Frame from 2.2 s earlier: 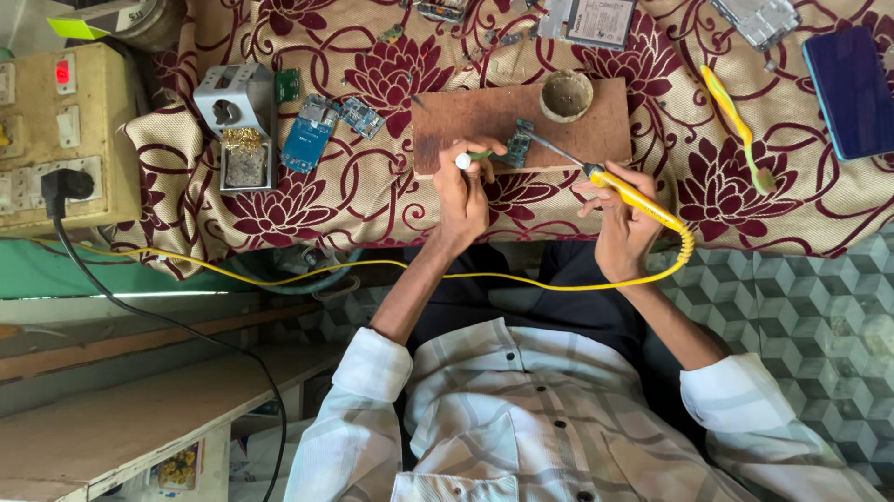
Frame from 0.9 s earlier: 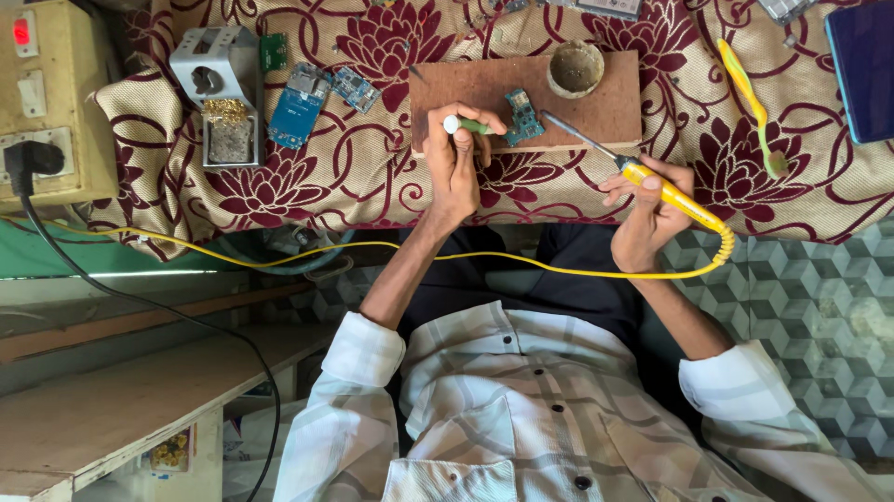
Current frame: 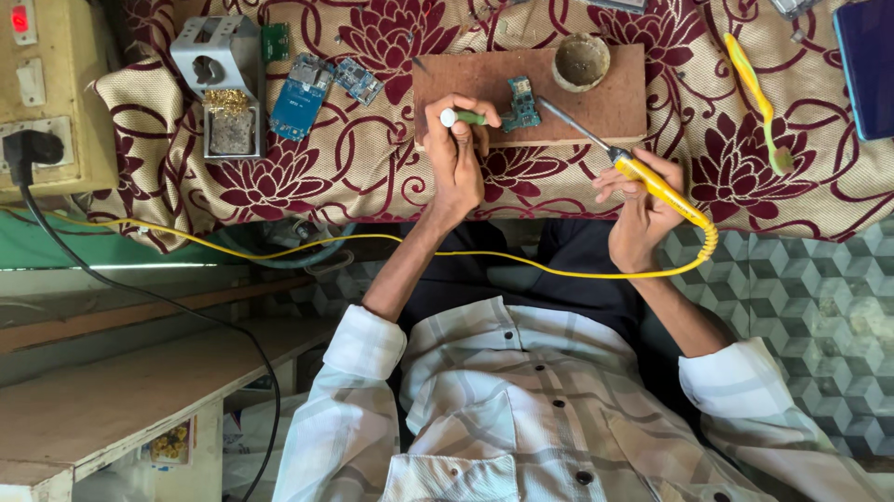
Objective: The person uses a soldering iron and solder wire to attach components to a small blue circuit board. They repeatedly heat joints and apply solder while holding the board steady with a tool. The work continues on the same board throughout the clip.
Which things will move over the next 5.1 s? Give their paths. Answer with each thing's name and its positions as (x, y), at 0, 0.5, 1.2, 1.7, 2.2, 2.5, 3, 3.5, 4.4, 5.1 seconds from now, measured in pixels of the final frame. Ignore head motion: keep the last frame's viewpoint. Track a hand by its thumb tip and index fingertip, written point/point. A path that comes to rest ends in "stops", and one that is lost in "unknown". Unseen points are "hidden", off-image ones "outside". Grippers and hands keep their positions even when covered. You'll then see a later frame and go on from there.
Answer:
yellow soldering iron: (645, 176) (665, 169) (662, 150) (662, 149) (655, 156) (679, 148) (668, 149) (662, 152) (710, 84) (670, 158)
green precision screwdriver with white cap: (468, 117) (453, 114) (454, 118) (453, 118) (455, 116) (459, 118) (459, 120) (460, 116) (448, 106) (448, 96)
left hand: (460, 119)/(472, 105) (441, 114)/(453, 94) (447, 119)/(449, 84) (444, 115)/(449, 84) (449, 121)/(447, 79) (451, 120)/(450, 81) (452, 126)/(449, 81) (449, 115)/(448, 76) (442, 106)/(441, 73) (440, 107)/(425, 51)
right hand: (631, 178)/(637, 155) (673, 166)/(656, 150) (674, 140)/(652, 136) (666, 135)/(651, 143) (657, 146)/(647, 149) (689, 140)/(670, 137) (676, 138)/(657, 139) (660, 139)/(659, 146) (710, 67)/(707, 71) (677, 150)/(656, 130)

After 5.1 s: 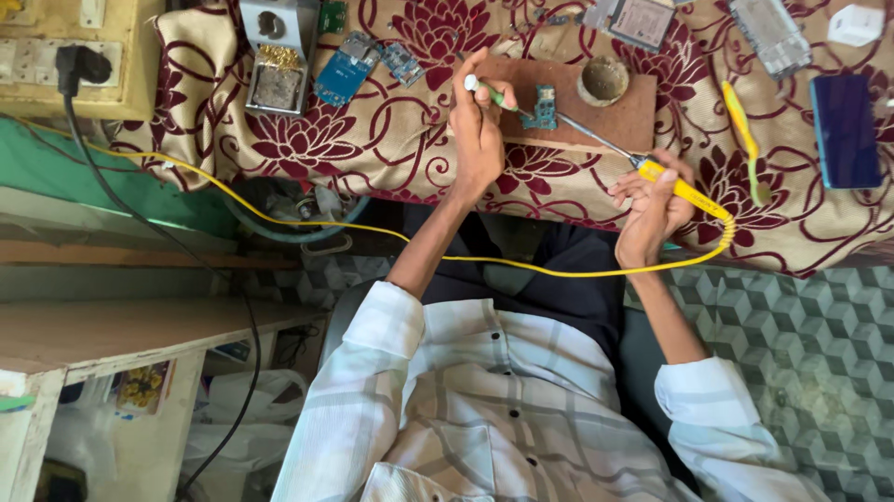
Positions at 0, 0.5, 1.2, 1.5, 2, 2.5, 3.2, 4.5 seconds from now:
yellow soldering iron: (666, 181) (650, 182) (649, 182) (636, 162) (666, 161) (652, 155) (648, 144) (645, 138)
right hand: (674, 173)/(656, 157) (652, 172)/(643, 163) (641, 172)/(636, 164) (624, 148)/(624, 152) (669, 140)/(659, 143) (653, 138)/(642, 144) (647, 125)/(637, 136) (645, 119)/(639, 136)

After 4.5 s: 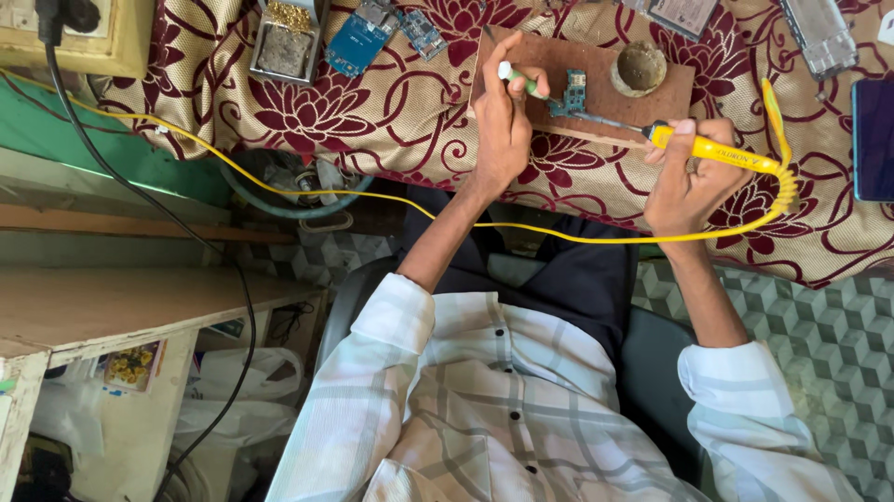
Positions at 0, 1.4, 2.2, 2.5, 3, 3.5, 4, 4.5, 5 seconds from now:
yellow soldering iron: (682, 142) (676, 87) (675, 66) (697, 38) (669, 25) (652, 10) (660, 6) (666, 33) (745, 158)
green precision screwdriver with white cap: (524, 81) (519, 74) hidden hidden hidden hidden hidden hidden (603, 83)
small blue circuit board: (573, 93) (577, 95) (624, 107) stops
left hand: (515, 75)/(511, 31) (510, 64)/(521, 43) (561, 110)/(585, 62) (738, 52)/(760, 23) (688, 51)/(697, 64) (679, 30)/(686, 51) (666, 37)/(688, 54) (699, 53)/(705, 45) (785, 214)/outside
right hand: (686, 122)/(675, 140) (652, 82)/(666, 116) (642, 64)/(654, 84) (636, 88)/(668, 66) (839, 181)/outside (839, 169)/outside (833, 169)/(886, 169) unknown

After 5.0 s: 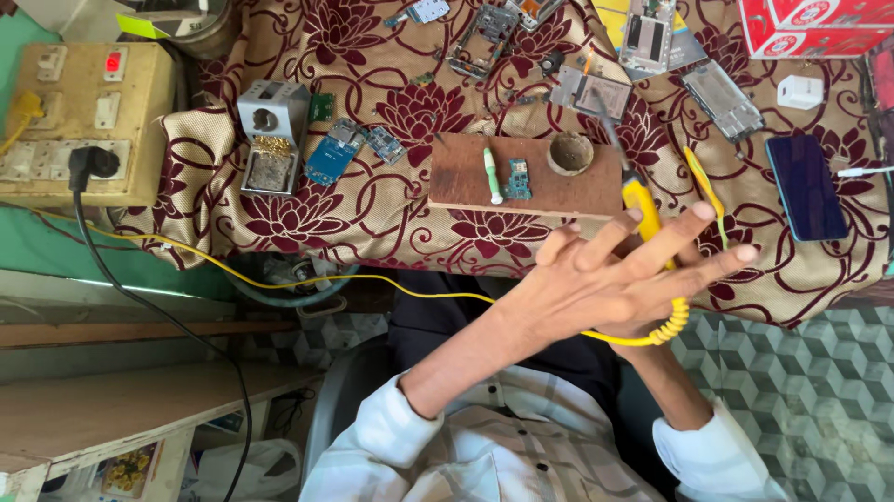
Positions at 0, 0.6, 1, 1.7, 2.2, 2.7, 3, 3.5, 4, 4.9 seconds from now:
yellow soldering iron: (641, 209) (715, 176) (683, 181) (674, 179) (684, 177) (680, 180) (688, 188) (700, 185) (680, 184) (666, 185)
green precision screwdriver with white cap: (492, 172) (492, 172) (492, 172) (495, 156) (497, 158) (497, 158) (497, 158) (490, 160) (508, 193) (492, 192)
left hand: (668, 261)/(745, 250) (563, 237)/(557, 184) (492, 206)/(496, 169) (473, 210)/(499, 184) (507, 174)/(500, 176) (480, 194)/(525, 170) (506, 184)/(507, 158) (464, 163)/(451, 156) (479, 207)/(498, 190) (471, 192)/(476, 184)
right hand: (601, 251)/(639, 232) (751, 175)/(716, 188) (708, 176)/(702, 158) (664, 168)/(679, 156) (677, 169)/(690, 159) (656, 171)/(687, 168) (673, 171)/(697, 172) (711, 178)/(711, 161) (682, 183)/(692, 155) (653, 179)/(678, 161)

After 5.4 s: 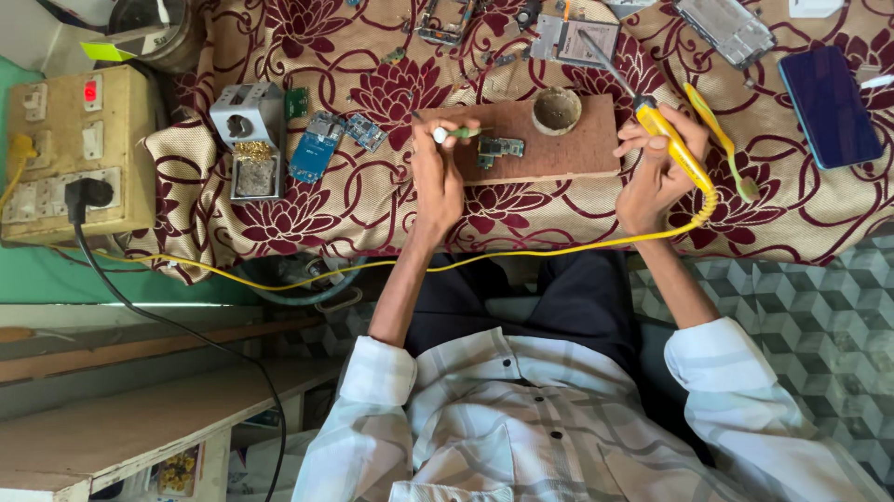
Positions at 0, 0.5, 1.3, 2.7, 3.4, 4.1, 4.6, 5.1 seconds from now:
yellow soldering iron: (664, 134) (660, 135) (652, 139) (684, 150) (644, 154) (621, 167) (642, 177) (646, 188)
green precision screwdriver with white cap: (454, 134) (434, 141) (469, 147) (437, 143) stops
left hand: (439, 134)/(452, 130) (420, 140)/(432, 134) (456, 144)/(465, 139) (424, 143)/(434, 141) (427, 148)/(433, 141) stops
right hand: (659, 136)/(664, 112) (655, 143)/(668, 112) (647, 146)/(655, 116) (703, 146)/(681, 138) (640, 145)/(638, 138) (609, 167)/(620, 157) (646, 164)/(637, 160) (640, 180)/(646, 177)

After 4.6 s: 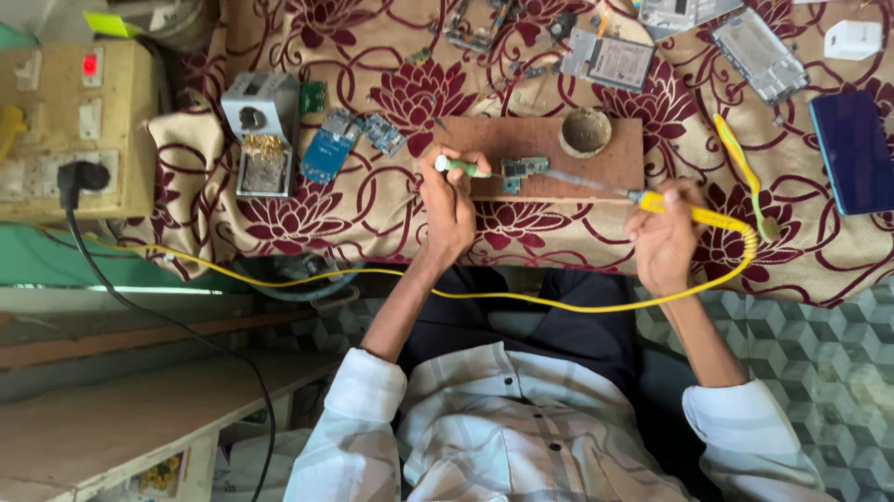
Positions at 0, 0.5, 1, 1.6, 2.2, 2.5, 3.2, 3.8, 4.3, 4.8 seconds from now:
yellow soldering iron: (669, 208) (670, 218) (676, 218) (671, 205) (658, 206) (655, 209) (654, 219) (648, 224) (638, 217) (622, 156)
right hand: (675, 195)/(665, 189) (666, 210)/(672, 207) (668, 209)/(676, 214) (668, 209)/(669, 185) (656, 208)/(652, 191) (654, 210)/(650, 193) (652, 213)/(651, 203) (645, 214)/(644, 207) (628, 204)/(634, 207) (605, 141)/(623, 171)

